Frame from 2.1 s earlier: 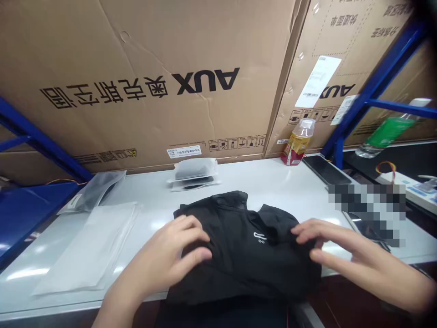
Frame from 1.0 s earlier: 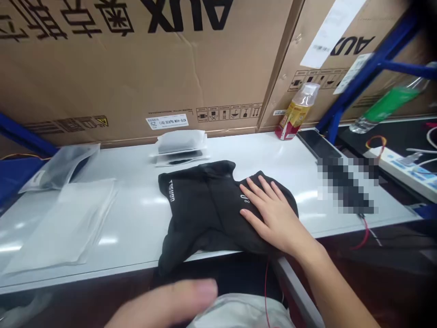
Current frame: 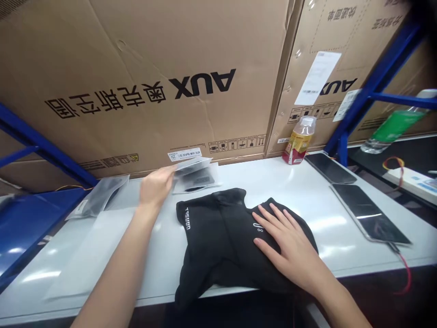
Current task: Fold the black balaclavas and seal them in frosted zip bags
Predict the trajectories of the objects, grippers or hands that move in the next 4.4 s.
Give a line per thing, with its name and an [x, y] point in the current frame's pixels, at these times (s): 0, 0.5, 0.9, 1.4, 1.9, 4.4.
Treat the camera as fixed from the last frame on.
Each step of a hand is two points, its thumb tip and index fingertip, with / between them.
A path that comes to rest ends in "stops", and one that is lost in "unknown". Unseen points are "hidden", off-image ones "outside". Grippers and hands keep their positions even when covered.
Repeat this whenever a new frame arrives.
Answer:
frosted zip bag: [191, 166] [211, 233] [209, 233] [209, 235] [209, 249] [99, 248]
left hand: [171, 172]/[176, 167] [202, 277]/[212, 277] [191, 286]/[202, 285] [182, 286]/[195, 286] unknown
right hand: [258, 239]/[252, 214] [249, 260]/[238, 250] [212, 283]/[205, 281] [227, 254]/[224, 257] [252, 242]/[247, 247] unknown

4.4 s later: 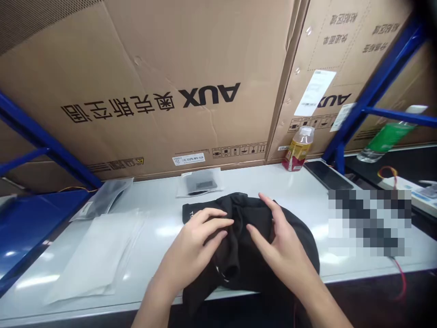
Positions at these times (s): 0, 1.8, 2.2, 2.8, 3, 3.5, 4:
plain black balaclava: [239, 239] [254, 241] [254, 254] [247, 248] stops
left hand: [216, 231]/[229, 224] [225, 260]/[231, 243] [205, 312]/[222, 292] [214, 195]/[216, 193] [242, 234]/[239, 205] [219, 192]/[219, 186] [213, 207]/[226, 198]

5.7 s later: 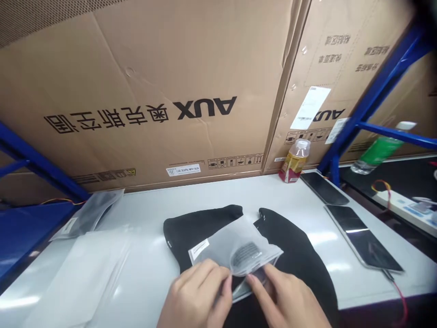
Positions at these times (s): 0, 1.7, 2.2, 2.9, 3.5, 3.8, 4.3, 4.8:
wrinkled black balaclava: [238, 264] [254, 264] [232, 268] [240, 281] [251, 277] [250, 273] stops
frosted zip bag with barcode label: [234, 255] [83, 283] stops
right hand: [253, 277]/[256, 285] [261, 278]/[249, 259] [276, 258]/[278, 236] [260, 245]/[250, 241] [282, 235]/[279, 233] [287, 219]/[279, 204] [271, 242]/[274, 219] [252, 262]/[248, 235]

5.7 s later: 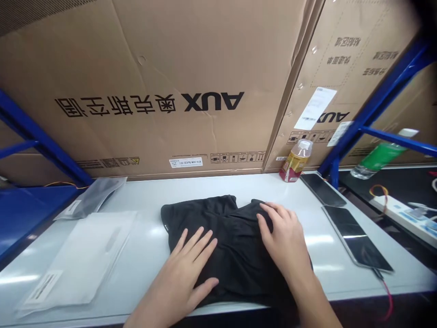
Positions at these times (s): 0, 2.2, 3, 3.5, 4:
wrinkled black balaclava: [239, 257] [231, 257] [228, 243] [217, 249] [221, 250]
right hand: [262, 216]/[260, 207] [288, 262]/[282, 252] [251, 233]/[247, 225] [235, 238]/[226, 230] [238, 233]/[249, 244]

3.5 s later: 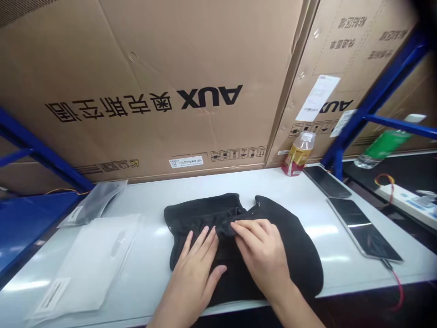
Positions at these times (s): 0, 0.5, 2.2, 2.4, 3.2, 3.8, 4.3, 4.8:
wrinkled black balaclava: [224, 251] [228, 252] [231, 247] [240, 235] [240, 235] [232, 248] [229, 248] [213, 254]
frosted zip bag with barcode label: [91, 264] [91, 264] [112, 258] [194, 240] [200, 249] [184, 233] [196, 239] [194, 241]
left hand: [221, 266]/[225, 237] [217, 264]/[225, 237] [113, 273]/[111, 270] [186, 275]/[188, 265] [177, 251]/[184, 230] [172, 248]/[184, 212] [211, 237]/[210, 209] [209, 241]/[211, 213]
right hand: [241, 237]/[231, 229] [243, 231]/[255, 242] [238, 245]/[231, 226] [213, 259]/[209, 264] [231, 248]/[250, 265] [234, 239]/[242, 235] [233, 237]/[246, 210] [225, 244]/[213, 228]

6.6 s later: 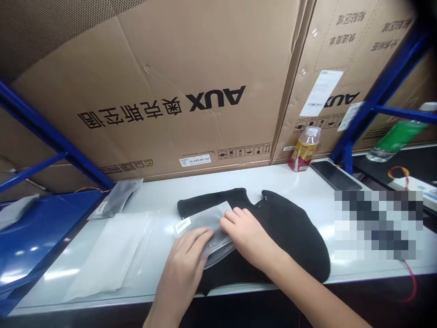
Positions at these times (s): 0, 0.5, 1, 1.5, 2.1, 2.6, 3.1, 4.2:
frosted zip bag with barcode label: [207, 234] [205, 234] [210, 234] [200, 246] [210, 241] stops
left hand: [202, 251]/[213, 234] [188, 276]/[196, 264] [178, 273]/[188, 271] [164, 284]/[174, 280] [208, 267]/[223, 252] [212, 263]/[225, 258] [214, 264]/[224, 266] [212, 263]/[222, 267]
right hand: [238, 227]/[228, 235] [213, 256]/[202, 252] [198, 273]/[193, 270] [232, 240]/[226, 244] [232, 262]/[226, 263] [231, 261]/[231, 268] [228, 266]/[227, 267] [228, 266]/[223, 267]

